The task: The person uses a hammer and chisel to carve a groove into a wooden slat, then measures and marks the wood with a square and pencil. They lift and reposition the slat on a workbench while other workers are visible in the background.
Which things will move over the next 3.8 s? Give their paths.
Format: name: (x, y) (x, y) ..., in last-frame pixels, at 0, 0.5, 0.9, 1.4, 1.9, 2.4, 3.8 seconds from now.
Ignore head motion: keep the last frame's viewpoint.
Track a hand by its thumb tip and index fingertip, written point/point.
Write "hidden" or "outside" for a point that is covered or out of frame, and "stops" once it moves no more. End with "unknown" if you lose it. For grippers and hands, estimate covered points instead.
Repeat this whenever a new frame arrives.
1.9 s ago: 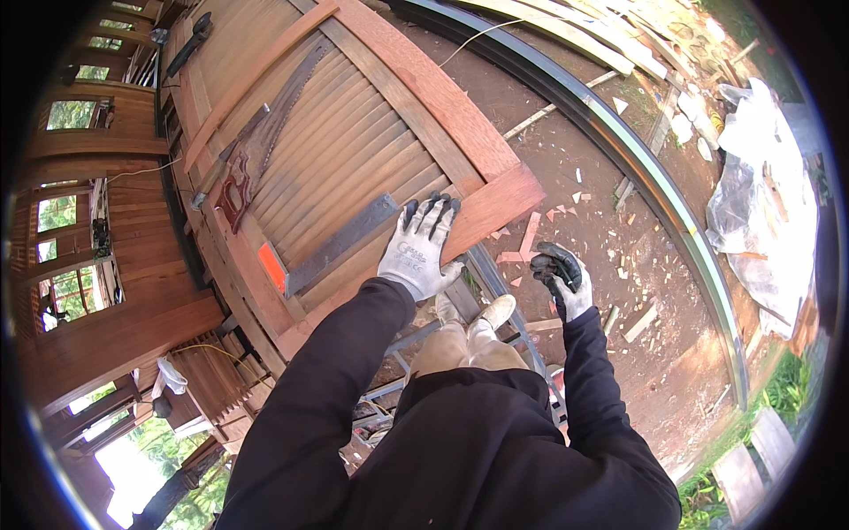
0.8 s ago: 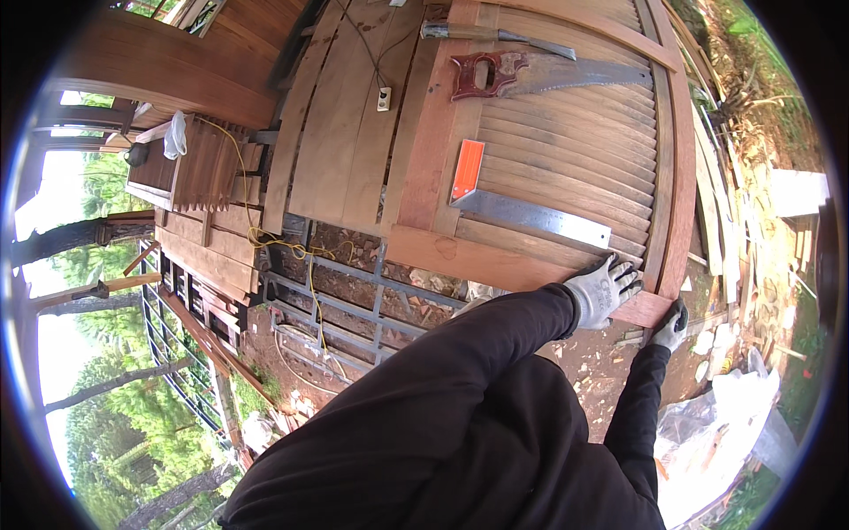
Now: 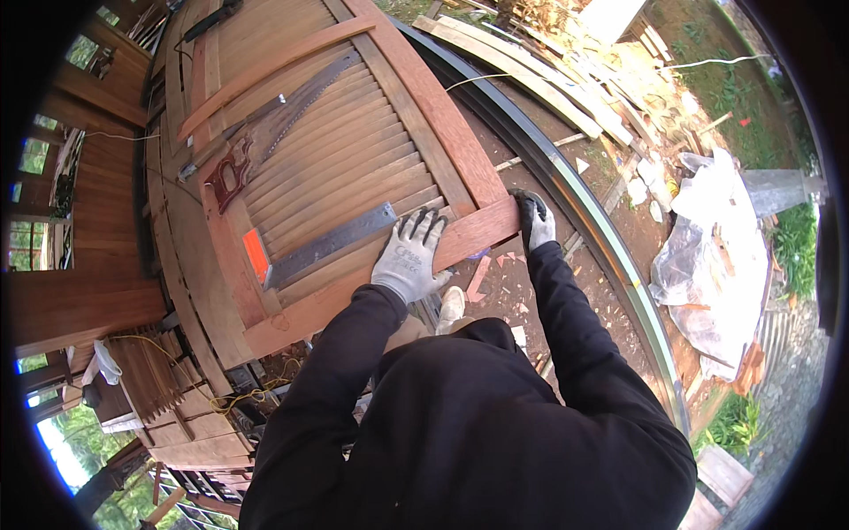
dark green pencil: hidden hidden hidden hidden (553, 232) (508, 248) (505, 236)
right hand: (521, 200)/(514, 194) (517, 213)/(511, 211) (515, 206)/(507, 209) (512, 208)/(506, 213) (549, 250)/(540, 232) (518, 263)/(512, 253) (509, 243)/(511, 229)

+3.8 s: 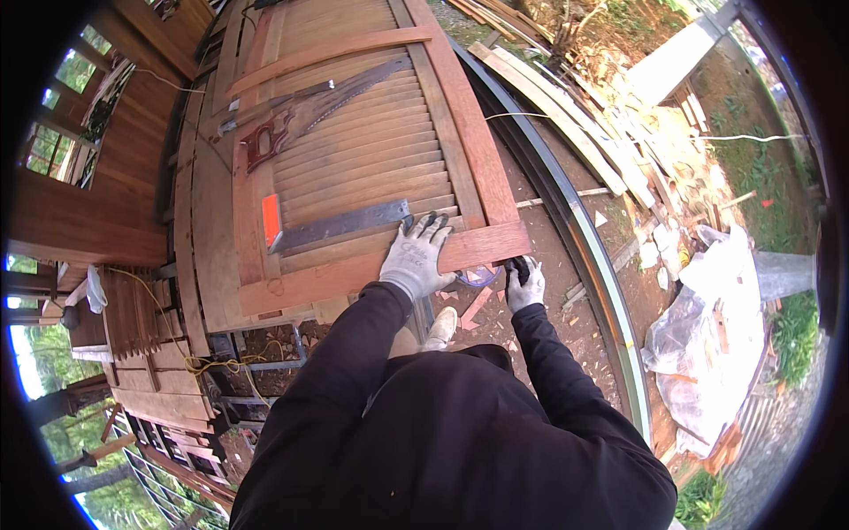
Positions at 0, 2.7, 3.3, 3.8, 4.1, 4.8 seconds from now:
dark green pencil: (509, 262) (501, 271) (502, 271) (502, 273) (525, 277) (478, 310)
left hand: (452, 274)/(447, 226) (434, 281)/(432, 233) (433, 273)/(433, 226) (430, 273)/(430, 226) (433, 272)/(433, 226) (467, 260)/(454, 216)
right hand: (511, 270)/(517, 257) (502, 281)/(500, 268) (502, 287)/(503, 274) (506, 293)/(508, 280) (523, 295)/(528, 281) (485, 326)/(476, 321)

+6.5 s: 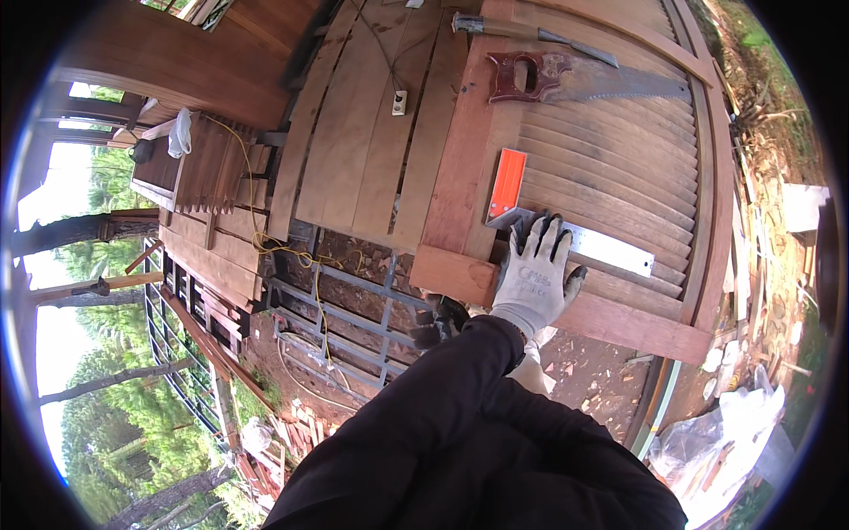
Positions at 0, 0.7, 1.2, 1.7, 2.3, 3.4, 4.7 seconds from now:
flat reddish wooden slat: (568, 310) (565, 306) (564, 310) (570, 314) (579, 296) (596, 259) (443, 287)
dark green pencil: (435, 309) (431, 317) (419, 317) hidden hidden hidden (627, 336)
left hand: (578, 272)/(564, 231) (582, 276)/(565, 234) (583, 274)/(566, 233) (583, 276)/(567, 235) (584, 306)/(592, 277) (602, 258)/(600, 218) (390, 304)/(379, 286)
right hand: (464, 352)/(456, 348) (454, 356)/(446, 352) (449, 356)/(441, 352) (455, 353)/(447, 349) (603, 380)/(600, 378) (618, 393)/(614, 389) (610, 366)/(613, 344)

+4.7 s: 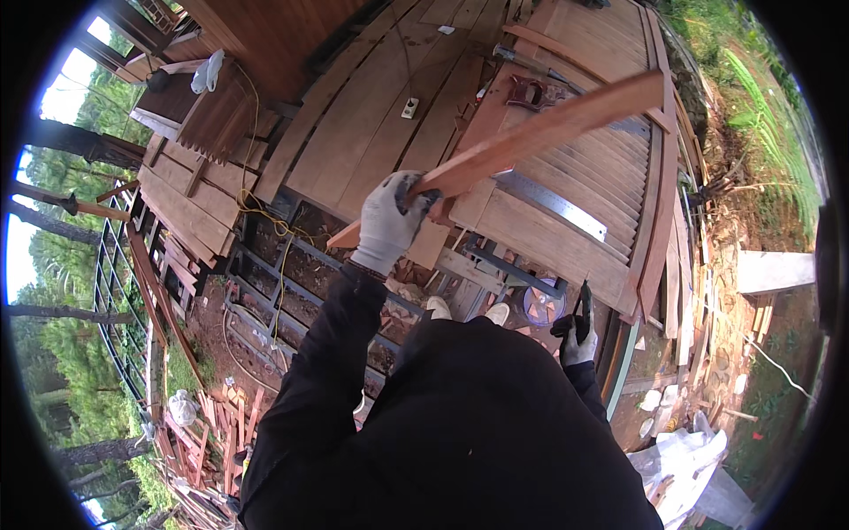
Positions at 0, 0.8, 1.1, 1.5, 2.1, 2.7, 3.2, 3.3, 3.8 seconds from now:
flat reddish wooden slat: (494, 154) (237, 198) (345, 37) (419, 67) (530, 120) (539, 199) (526, 180) stops
steel try square with orange handle: (541, 197) (549, 198) (547, 197) (554, 207) (467, 213) (371, 249) (394, 181) (427, 167) (483, 143)
dark green pencil: (585, 299) (543, 157) (533, 173) (530, 168) (493, 203) (422, 239) (432, 157) (459, 133) (425, 161)
left hand: (422, 199)/(418, 184) (272, 224)/(259, 210) (340, 52)/(337, 40) (405, 64)/(414, 68) (528, 113)/(540, 114) (557, 188)/(556, 197) (504, 173)/(484, 176) (472, 163)/(442, 167) (460, 146)/(456, 152)
right hand: (569, 325)/(573, 306) (500, 183)/(528, 160) (483, 189)/(520, 170) (480, 176)/(520, 166) (442, 171)/(483, 177) (403, 180)/(420, 217) (408, 132)/(432, 140) (415, 120)/(443, 121) (405, 121)/(426, 137)

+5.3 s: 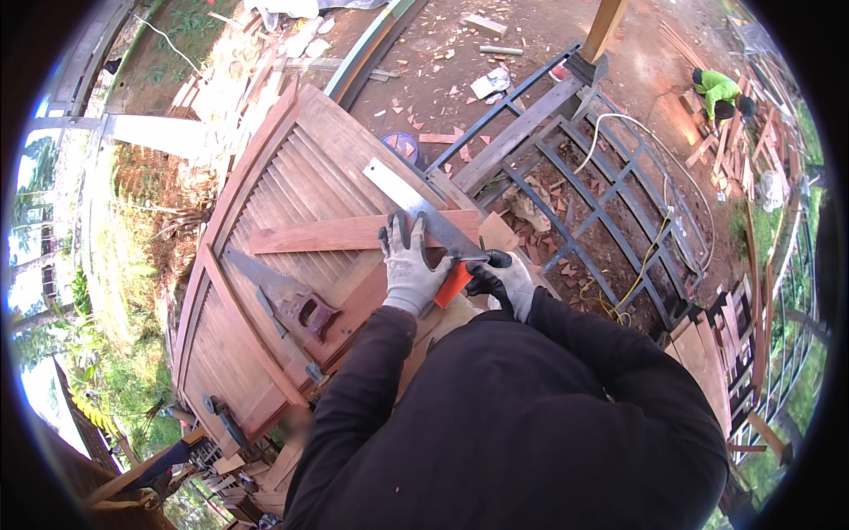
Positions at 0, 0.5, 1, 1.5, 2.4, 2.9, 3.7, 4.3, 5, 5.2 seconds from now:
steel try square with orange handle: (432, 220) (423, 213) (419, 208) (417, 207) (419, 210) (419, 211) (419, 212) (421, 209) (421, 214) (424, 202)
dark green pencil: (478, 258) (466, 253) (464, 251) (464, 250) (460, 249) (465, 250) (465, 249) (470, 245) (478, 251) (476, 244)
left hand: (449, 256)/(417, 216) (446, 262)/(422, 215) (449, 282)/(434, 220) (444, 281)/(434, 219) (447, 276)/(434, 226) (440, 252)/(430, 225) (440, 260)/(438, 236) (443, 259)/(442, 233) (451, 259)/(450, 235) (455, 253)/(453, 230)
right hand: (476, 263)/(469, 263) (465, 255)/(457, 260) (463, 254)/(456, 260) (459, 251)/(452, 259) (459, 251)/(452, 258) (461, 250)/(455, 259) (463, 250)/(454, 253) (468, 256)/(458, 251) (486, 253)/(476, 255) (526, 250)/(514, 243)

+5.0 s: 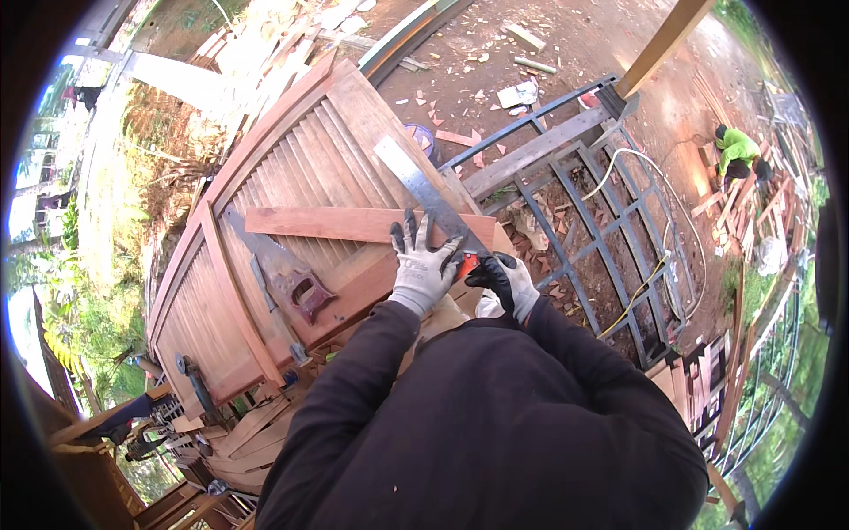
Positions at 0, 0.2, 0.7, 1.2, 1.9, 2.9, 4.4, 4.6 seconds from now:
flat reddish wooden slat: (367, 225) (367, 225) (367, 225) (367, 225) (367, 225) (367, 225) (371, 179) (373, 176)
steel try square with orange handle: (438, 209) (444, 197) (442, 195) (442, 195) (443, 195) (425, 207) (327, 200) (327, 200)
dark green pencil: (484, 257) (486, 250) (490, 228) (484, 218) (504, 241) (480, 191) (248, 344) (256, 339)
left hand: (458, 260)/(462, 236) (463, 255)/(466, 232) (462, 250)/(467, 225) (461, 251)/(465, 226) (460, 250)/(465, 226) (443, 271)/(441, 237) (252, 348)/(248, 342) (257, 343)/(254, 338)
right hand: (492, 261)/(481, 260) (531, 266)/(520, 256) (512, 247)/(507, 232) (501, 236)/(497, 221) (521, 256)/(512, 243) (499, 215)/(488, 206) (423, 210)/(405, 174) (425, 205)/(408, 168)

